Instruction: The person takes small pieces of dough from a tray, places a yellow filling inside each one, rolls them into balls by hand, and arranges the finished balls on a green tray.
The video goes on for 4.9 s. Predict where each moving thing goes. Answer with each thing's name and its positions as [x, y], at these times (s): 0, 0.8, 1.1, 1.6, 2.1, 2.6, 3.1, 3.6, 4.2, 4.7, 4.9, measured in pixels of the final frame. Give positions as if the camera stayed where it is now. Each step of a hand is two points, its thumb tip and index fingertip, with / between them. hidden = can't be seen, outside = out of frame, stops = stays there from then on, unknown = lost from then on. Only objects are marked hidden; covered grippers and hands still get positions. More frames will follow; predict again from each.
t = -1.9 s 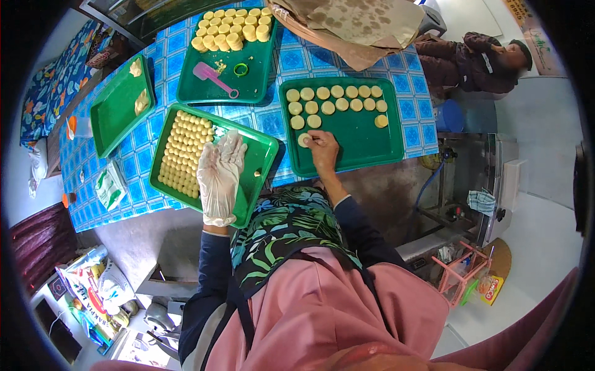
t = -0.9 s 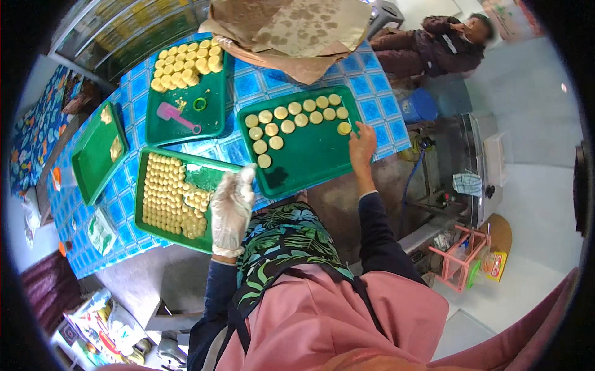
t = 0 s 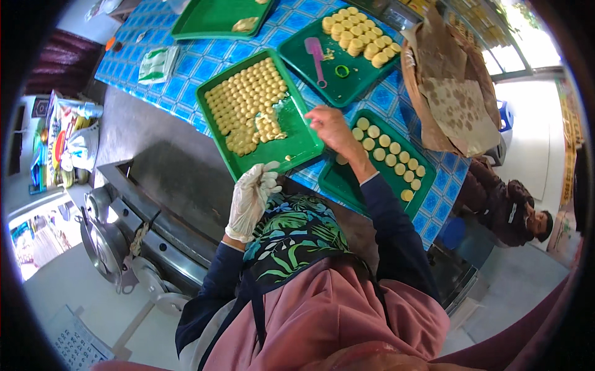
small pale piece of dough: [309, 122] [373, 184] [369, 185] [283, 103] [290, 114] [288, 130] [374, 188] stops
left hand: [259, 166]/[275, 164] [311, 171]/[318, 167] [346, 215]/[355, 205] [271, 176]/[277, 168] [239, 159]/[249, 152] [254, 151]/[261, 147] [351, 208]/[361, 191] [363, 202]/[369, 196] [361, 201]/[360, 196] [366, 197]/[367, 180] [372, 199]/[374, 176]
right hand: [312, 122]/[309, 113] [373, 190]/[377, 182] [367, 190]/[369, 182] [287, 108]/[289, 110] [300, 120]/[299, 121] [295, 143]/[295, 140] [377, 190]/[377, 184] [389, 183]/[393, 166] [372, 162]/[372, 144] [388, 183]/[385, 169] [383, 189]/[375, 175]

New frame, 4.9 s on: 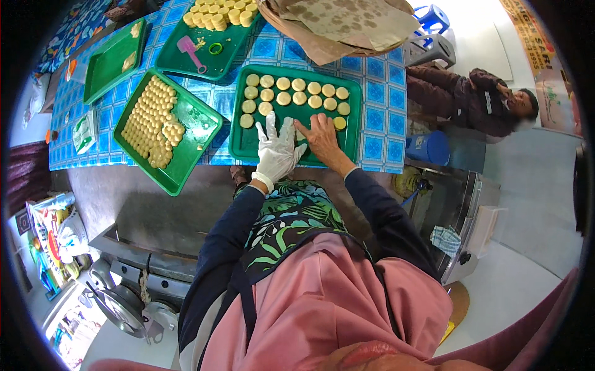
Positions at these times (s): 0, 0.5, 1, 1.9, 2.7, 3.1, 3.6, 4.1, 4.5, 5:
yellow filling disc: [340, 122] [340, 122] [340, 122] [340, 122] [340, 122] [336, 124] [324, 124] [296, 132] stops
left hand: [303, 146]/[293, 123] [296, 146]/[289, 122] [277, 148]/[278, 129] [297, 153]/[294, 131] [276, 142]/[276, 138] [286, 142]/[282, 134] [291, 138]/[286, 138] [290, 138]/[282, 137] [292, 140]/[287, 142] [291, 136]/[288, 135]
right hand: [314, 131]/[298, 122] [311, 133]/[294, 121] [307, 139]/[295, 128] [320, 150]/[306, 137] [301, 141]/[286, 128] [338, 130]/[338, 112] [323, 132]/[324, 110] [307, 135]/[304, 120] [297, 136]/[300, 128] [297, 136]/[297, 126]

